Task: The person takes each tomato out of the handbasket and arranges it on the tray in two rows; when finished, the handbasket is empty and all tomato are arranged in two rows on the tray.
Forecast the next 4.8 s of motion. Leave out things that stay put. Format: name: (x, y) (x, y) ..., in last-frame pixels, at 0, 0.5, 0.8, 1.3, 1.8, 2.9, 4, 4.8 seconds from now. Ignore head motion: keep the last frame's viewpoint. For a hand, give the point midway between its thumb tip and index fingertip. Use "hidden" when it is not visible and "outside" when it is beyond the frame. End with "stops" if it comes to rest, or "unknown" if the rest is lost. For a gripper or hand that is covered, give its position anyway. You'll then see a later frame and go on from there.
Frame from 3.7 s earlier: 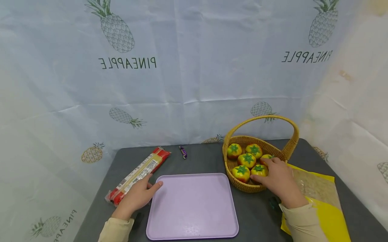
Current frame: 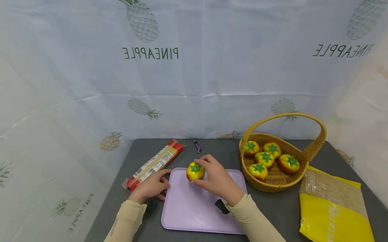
yellow-red tomato: (196, 172) (188, 178) (184, 181) (184, 181) stops
right hand: (193, 174) (184, 179) (181, 182) (180, 183) (179, 182) (179, 182) (265, 165) (289, 162)

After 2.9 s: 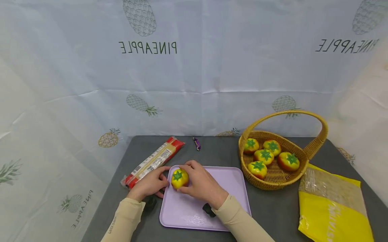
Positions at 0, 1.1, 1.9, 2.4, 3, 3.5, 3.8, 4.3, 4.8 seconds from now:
yellow-red tomato: (288, 161) (288, 161) (287, 160) (287, 160) (286, 161) (279, 158) (263, 159) (231, 165) (212, 172)
right hand: (178, 180) (264, 163) (289, 161) (288, 161) (287, 162) (279, 160) (263, 161) (229, 169) (211, 176)

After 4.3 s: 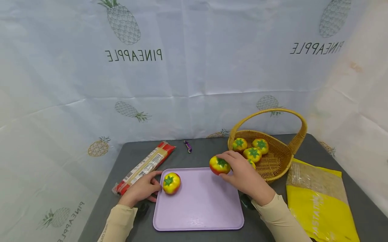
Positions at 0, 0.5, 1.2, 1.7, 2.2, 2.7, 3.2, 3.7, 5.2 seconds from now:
yellow-red tomato: (220, 165) (203, 173) (196, 180) stops
right hand: (219, 169) (202, 177) (194, 184) (194, 185) (193, 185) (193, 184) (197, 181) (233, 167) (247, 167)

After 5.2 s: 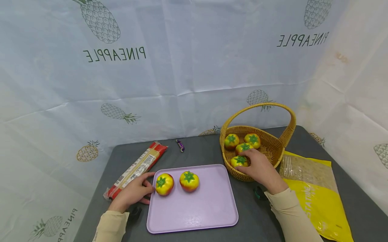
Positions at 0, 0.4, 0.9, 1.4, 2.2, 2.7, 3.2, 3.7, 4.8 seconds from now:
yellow-red tomato: (239, 163) (240, 162) (242, 159) (238, 158) (219, 168) (213, 175) (212, 178) stops
right hand: (240, 164) (239, 162) (242, 159) (238, 159) (217, 170) (211, 177) (210, 180) stops

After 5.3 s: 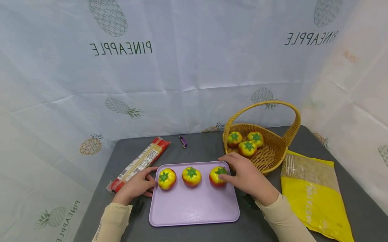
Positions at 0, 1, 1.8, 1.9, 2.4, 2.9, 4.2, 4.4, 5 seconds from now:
yellow-red tomato: (247, 149) (247, 149) (247, 149) (247, 149) (246, 150) (246, 151) (202, 166) (188, 176) (171, 195)
right hand: (220, 171) (255, 150) (250, 144) (249, 146) (247, 149) (246, 151) (204, 168) (189, 178) (170, 199)

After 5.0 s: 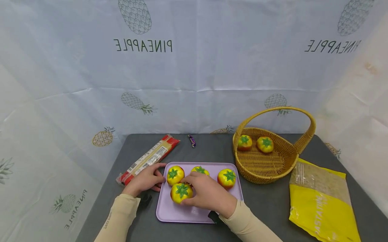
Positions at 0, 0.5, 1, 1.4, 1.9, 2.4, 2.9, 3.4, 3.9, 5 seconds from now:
yellow-red tomato: (182, 193) (174, 198) (173, 201) stops
right hand: (181, 196) (172, 202) (170, 204) (170, 202) (171, 200) (181, 194) (225, 171) (257, 148) (264, 142) (264, 145)

